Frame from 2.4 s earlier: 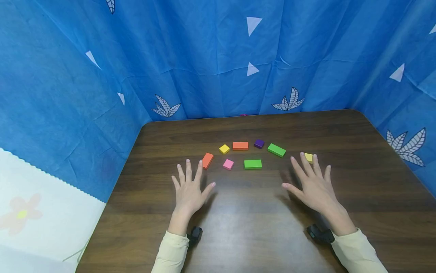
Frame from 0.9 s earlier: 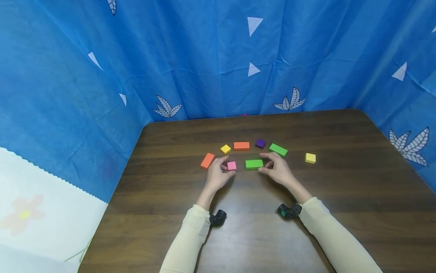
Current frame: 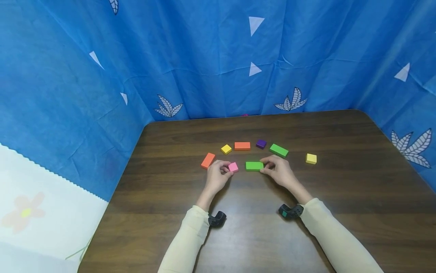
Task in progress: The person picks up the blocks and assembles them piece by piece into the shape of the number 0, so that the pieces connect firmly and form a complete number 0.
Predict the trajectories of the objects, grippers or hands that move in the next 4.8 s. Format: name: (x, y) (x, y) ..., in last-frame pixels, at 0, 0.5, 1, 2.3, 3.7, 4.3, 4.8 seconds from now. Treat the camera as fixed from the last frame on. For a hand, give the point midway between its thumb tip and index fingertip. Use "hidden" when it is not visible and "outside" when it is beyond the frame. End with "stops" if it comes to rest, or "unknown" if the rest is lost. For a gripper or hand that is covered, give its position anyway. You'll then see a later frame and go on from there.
pink square block: (233, 167) (230, 174) (229, 183) (231, 192) stops
green rectangular block: (255, 166) (254, 173) (252, 186) (248, 200) stops
left hand: (232, 169) (228, 176) (227, 185) (229, 196) stops
right hand: (261, 167) (262, 174) (260, 189) (256, 203) (273, 181) (317, 158) (317, 161)

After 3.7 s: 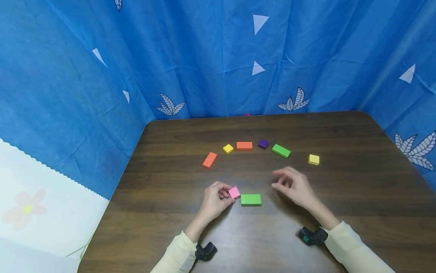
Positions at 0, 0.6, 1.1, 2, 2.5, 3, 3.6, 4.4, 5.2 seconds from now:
pale yellow square block: (314, 159) (314, 159) (313, 160) (276, 181) (267, 190) stops
right hand: (275, 181) (320, 159) (320, 162) (280, 185) (270, 195) (269, 197) (268, 197) (268, 195) (290, 149)

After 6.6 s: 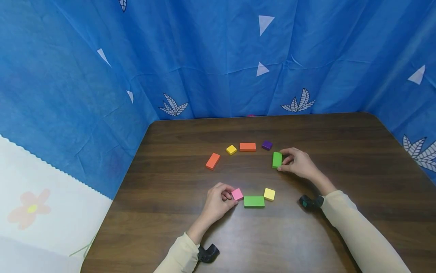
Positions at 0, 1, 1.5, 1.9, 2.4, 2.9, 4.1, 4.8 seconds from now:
green rectangular block: (277, 160) (268, 176) (268, 177) stops
right hand: (281, 160) (272, 178) (271, 178) (271, 179) (271, 179) (273, 177) (268, 188) (268, 188)

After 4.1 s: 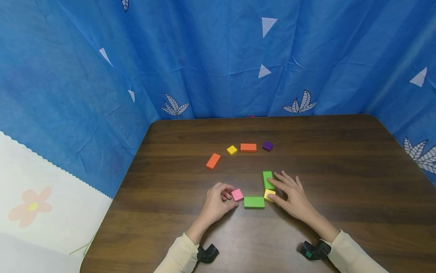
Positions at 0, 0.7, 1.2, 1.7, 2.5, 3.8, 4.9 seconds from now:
orange rectangular block: (213, 161) (213, 161) (217, 162) (219, 161) (231, 174) (235, 180) (235, 180)
left hand: (236, 200) (209, 166) (213, 163) (215, 163) (228, 176) (233, 182) (234, 187)

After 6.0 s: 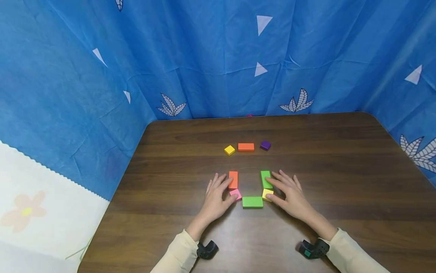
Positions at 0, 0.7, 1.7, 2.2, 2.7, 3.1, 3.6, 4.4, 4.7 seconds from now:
purple square block: (266, 146) (266, 146) (265, 145) (266, 145) (266, 154) (264, 162) (263, 165) stops
right hand: (266, 189) (269, 184) (270, 144) (269, 146) (269, 154) (267, 162) (266, 165) stops

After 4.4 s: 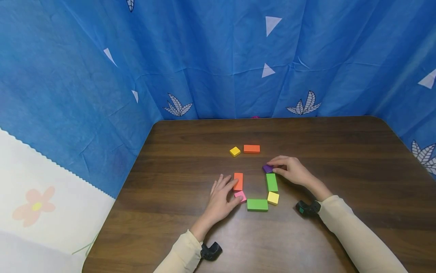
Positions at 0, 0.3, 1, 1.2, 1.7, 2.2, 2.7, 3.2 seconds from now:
right hand: (271, 168) (271, 168) (273, 174) (273, 180) (271, 184) stops

